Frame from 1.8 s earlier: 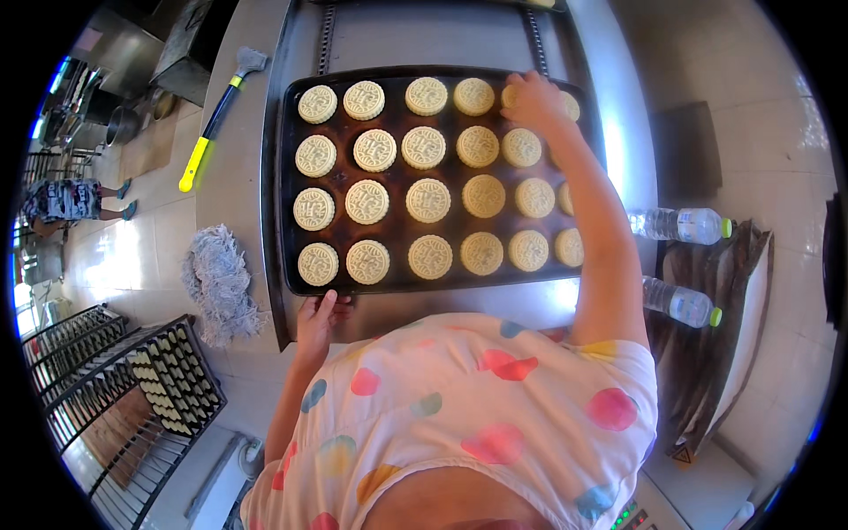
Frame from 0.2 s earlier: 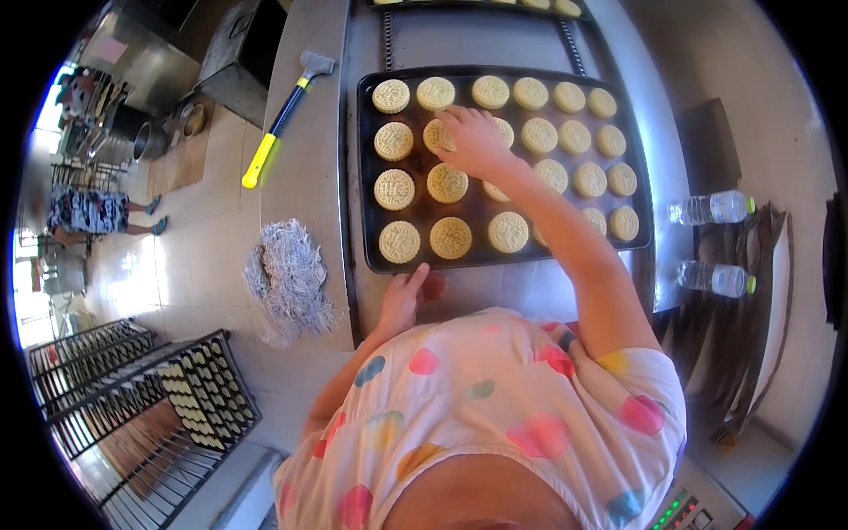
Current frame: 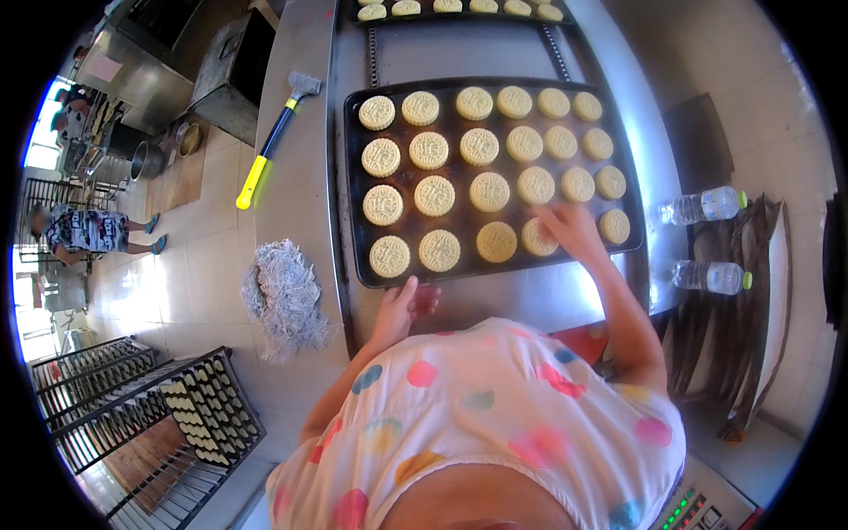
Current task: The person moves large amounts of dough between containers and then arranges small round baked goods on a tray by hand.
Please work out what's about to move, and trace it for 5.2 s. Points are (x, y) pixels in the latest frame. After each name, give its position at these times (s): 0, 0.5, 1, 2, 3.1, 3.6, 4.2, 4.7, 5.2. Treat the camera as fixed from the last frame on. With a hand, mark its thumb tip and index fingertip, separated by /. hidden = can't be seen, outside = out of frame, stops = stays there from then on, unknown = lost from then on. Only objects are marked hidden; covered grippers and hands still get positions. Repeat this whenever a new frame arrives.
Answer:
black baking tray of mooncakes: (501, 170) (495, 151) (479, 76) (176, 438) stops
black baking tray of mooncakes: (199, 417) (199, 417) (199, 417) (199, 417) (199, 417) (199, 417) (211, 422) (223, 420) (253, 422)
left hand: (411, 279)/(426, 286) (399, 252)/(411, 264) (386, 153)/(396, 159) (361, 354)/(367, 339) (267, 468)/(268, 459) (238, 457)/(242, 454) (247, 464)/(249, 459) (249, 472)/(259, 465) (268, 479)/(281, 471)
right hand: (538, 211)/(544, 230) (592, 233)/(583, 238) (567, 146)/(564, 150) (489, 198)/(481, 198) (236, 409)/(238, 406) (200, 384)/(202, 381) (202, 374)/(203, 373) (196, 361)/(208, 352) (247, 358)/(268, 351)

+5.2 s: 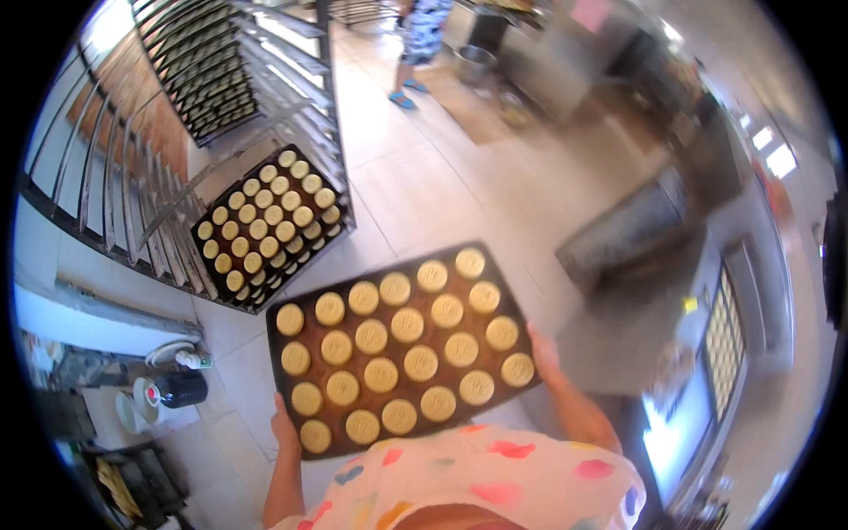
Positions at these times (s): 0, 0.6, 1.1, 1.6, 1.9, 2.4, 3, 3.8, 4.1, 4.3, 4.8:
black baking tray of mooncakes: (395, 350) (449, 400) (445, 383) (473, 384) (475, 387) (475, 383) (485, 375) (491, 365) (505, 357) (513, 335) (492, 329)
round patterned mooncake: (395, 288) (395, 288) (395, 288) (395, 288) (395, 288) (548, 357) (552, 352) (542, 352) stops
left hand: (276, 394)/(295, 401) (273, 315)/(303, 306) (327, 262)/(352, 268) (372, 282)/(378, 281) (378, 287)/(390, 285) (337, 306)/(345, 311) (347, 307)/(353, 311) (363, 324)/(363, 335) (370, 319)/(370, 330) (383, 310)/(383, 322) (377, 316)/(382, 321)
right hand: (529, 327)/(529, 342) (585, 493)/(562, 486) (526, 516)/(523, 508) (533, 506)/(526, 502) (534, 458)/(556, 463) (525, 362)/(553, 341) (536, 354)/(565, 341) (459, 461)/(443, 471) (479, 465)/(471, 461) (491, 463)/(488, 454) (474, 420)/(471, 418)

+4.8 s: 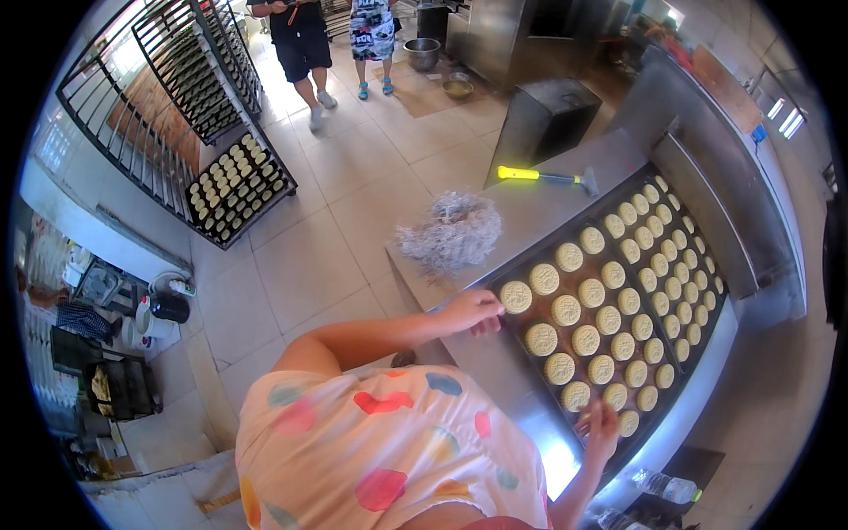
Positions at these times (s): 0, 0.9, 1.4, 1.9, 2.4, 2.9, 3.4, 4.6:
black baking tray of mooncakes: (599, 318) (599, 351) stops
left hand: (501, 306)/(500, 312) (521, 276)/(538, 257) (503, 328)/(529, 278) (536, 460)/(615, 402) (509, 294)/(519, 279) (483, 313)/(494, 284) (490, 309)/(502, 281) (497, 303)/(504, 281)
right hand: (598, 405)/(591, 405) (721, 479)/(739, 449) unknown

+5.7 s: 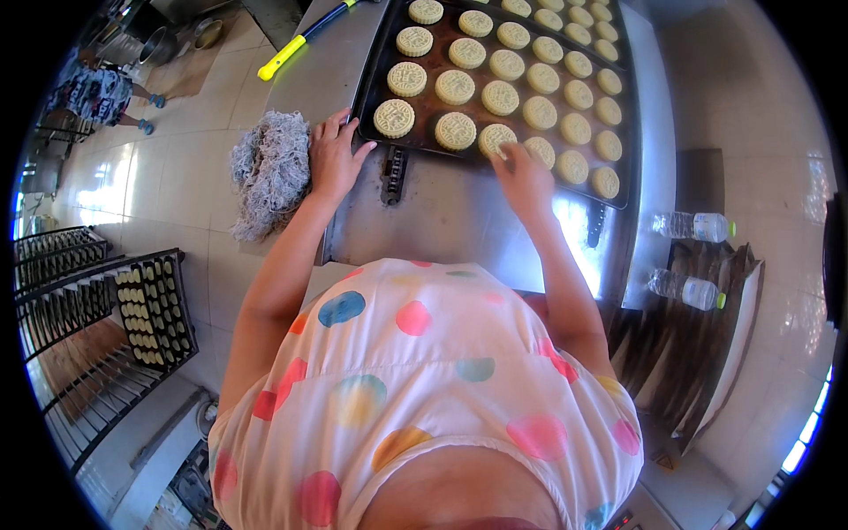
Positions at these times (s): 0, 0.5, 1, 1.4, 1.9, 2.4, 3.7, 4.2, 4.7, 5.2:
black baking tray of mooncakes: (522, 86) (522, 86) (522, 86) (522, 86) (522, 86) (522, 86) (522, 86) (510, 70) (509, 64) (508, 60)
round patterned mooncake: (454, 131) (455, 125) (456, 121) (437, 103) stops
round patterned mooncake: (466, 53) (466, 53) (466, 53) (466, 53) (472, 36) hidden (446, 26) stops
left hand: (369, 145)/(356, 122) (367, 143)/(359, 123) (364, 142)/(358, 122) (364, 144)/(356, 122) (363, 149)/(357, 129) (365, 150)/(362, 131) (337, 164)/(331, 145) stops
right hand: (495, 157)/(506, 147) (439, 138)/(455, 109) (433, 129)/(447, 108) (477, 81)/(492, 66) (454, 55)/(469, 32) (451, 43)/(458, 36) (481, 176)/(476, 172) (507, 150)/(500, 153) (506, 142)/(497, 144) (495, 162)/(488, 164)

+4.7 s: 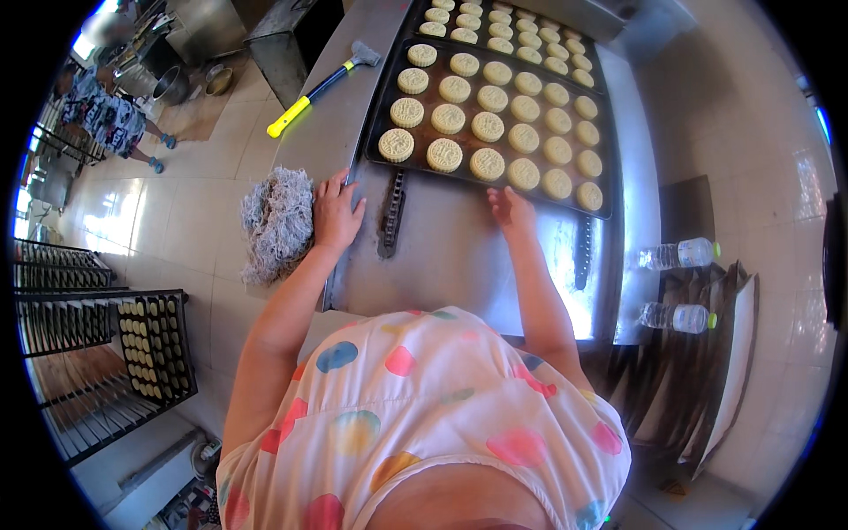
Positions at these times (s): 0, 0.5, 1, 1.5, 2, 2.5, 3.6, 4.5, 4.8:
black baking tray of mooncakes: (507, 117) (507, 113) (507, 113) (510, 109) (510, 106) (509, 104) (498, 95) stops
left hand: (361, 201)/(355, 187) (361, 203)/(356, 189) (364, 203)/(359, 185) (363, 215)/(358, 192) (363, 214)/(357, 194) (364, 214)/(357, 195) (377, 218)/(369, 199) (366, 223)/(361, 202) (364, 224)/(360, 204)
right hand: (508, 187)/(500, 190) (499, 206)/(493, 208) (475, 238)/(477, 237) (498, 173)/(491, 177) (497, 170)/(491, 173) (498, 167)/(494, 170) (513, 159)/(507, 162) (503, 179)/(498, 179) (501, 187)/(495, 187)

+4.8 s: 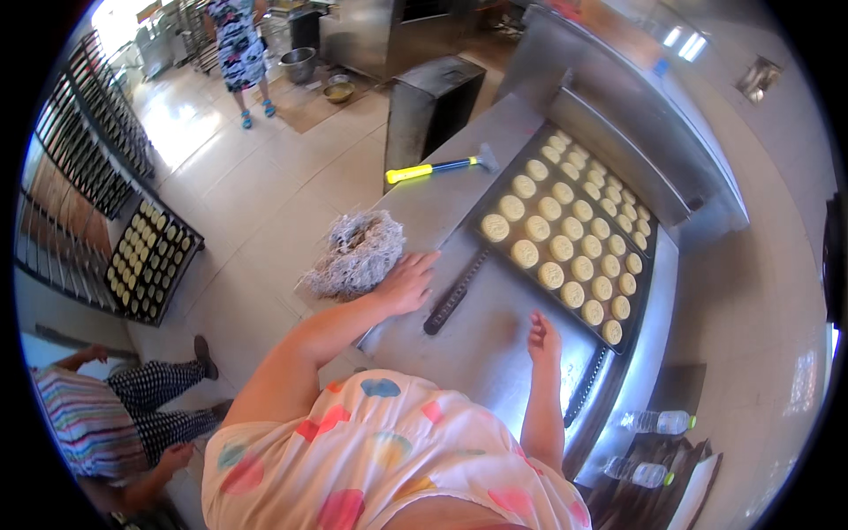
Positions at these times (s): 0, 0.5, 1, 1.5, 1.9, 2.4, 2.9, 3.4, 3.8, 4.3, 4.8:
right hand: (543, 316)/(538, 313) (542, 312)/(536, 309) (525, 318)/(521, 316) (517, 331)/(512, 327) (514, 332)/(508, 328) (512, 332)/(507, 328) (513, 329)/(510, 324) (514, 329)/(512, 325) (512, 328)/(509, 324) (489, 341)/(490, 338) (481, 345)/(487, 339)

